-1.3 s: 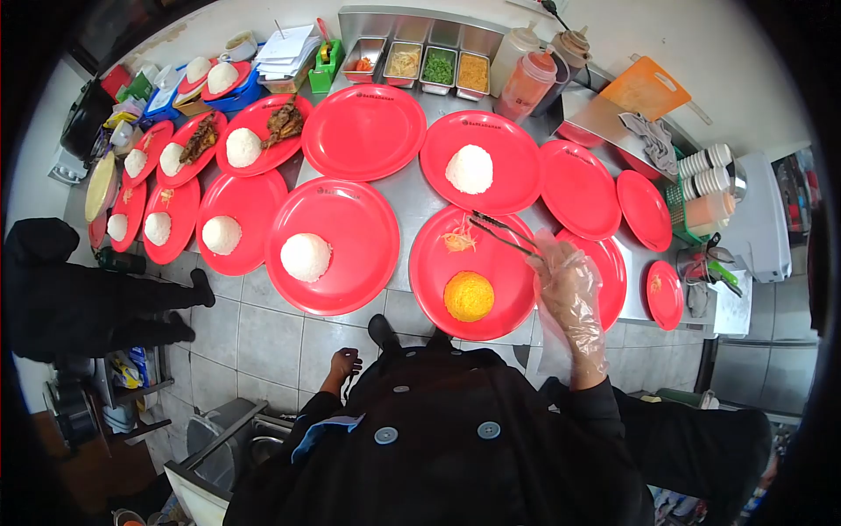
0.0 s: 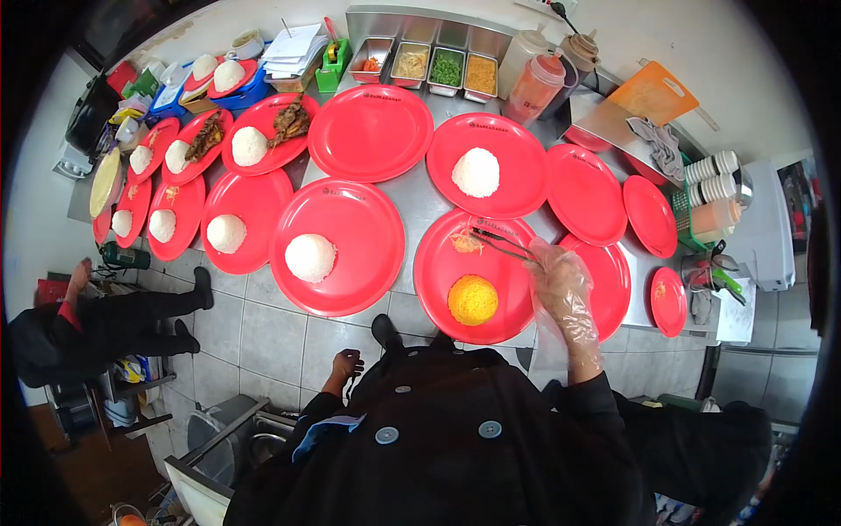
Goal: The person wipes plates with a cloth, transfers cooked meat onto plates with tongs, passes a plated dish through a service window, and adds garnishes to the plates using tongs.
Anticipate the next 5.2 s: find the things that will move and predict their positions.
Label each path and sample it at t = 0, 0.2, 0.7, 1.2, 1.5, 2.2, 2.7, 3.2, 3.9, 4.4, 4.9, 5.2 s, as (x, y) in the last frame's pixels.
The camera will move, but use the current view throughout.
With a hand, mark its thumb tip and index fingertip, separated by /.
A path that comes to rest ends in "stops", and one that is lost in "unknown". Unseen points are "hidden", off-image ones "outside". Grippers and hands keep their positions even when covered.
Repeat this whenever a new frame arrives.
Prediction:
metal tongs: (506, 245) (512, 230) (507, 179) (409, 56) (421, 48) (429, 53) (489, 23) (611, 171) (596, 168) (605, 170) (600, 174) (599, 176)
pinch of shredded pale garnish: hidden hidden hidden hidden hidden (407, 63) (453, 25) (583, 166) (571, 167) stops
right hand: (532, 264)/(540, 247) (541, 266)/(552, 248) (537, 199)/(542, 186) (418, 52)/(435, 52) (439, 43)/(449, 43) (445, 53)/(457, 55) (522, 36)/(530, 38) (628, 183)/(633, 185) (608, 173)/(618, 178) (614, 181)/(624, 185) stops

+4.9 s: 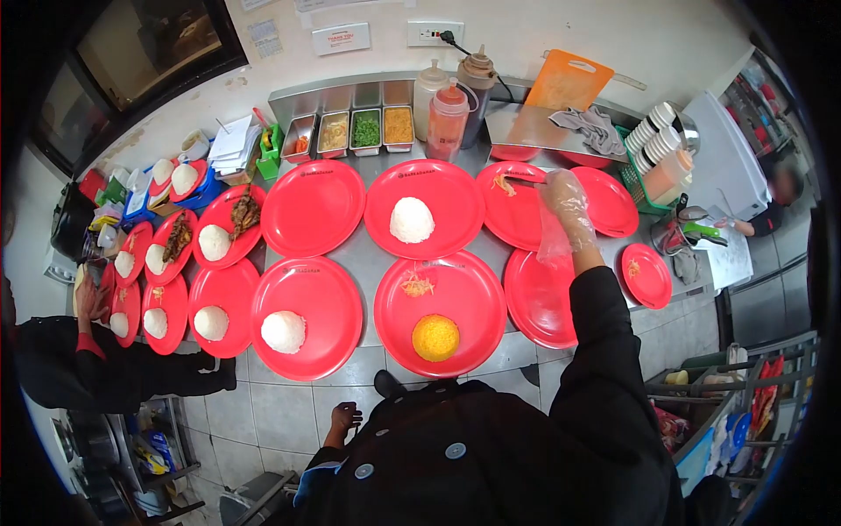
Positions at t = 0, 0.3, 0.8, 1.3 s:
metal tongs: (527, 181) (527, 184) (446, 136) (316, 137)
left hand: (354, 402)/(356, 403) (351, 405)/(353, 406) (349, 407)/(351, 408) (309, 429)/(304, 426)
right hand: (538, 184)/(549, 182) (540, 187)/(552, 185) (465, 149)/(475, 147) (315, 145)/(334, 144)

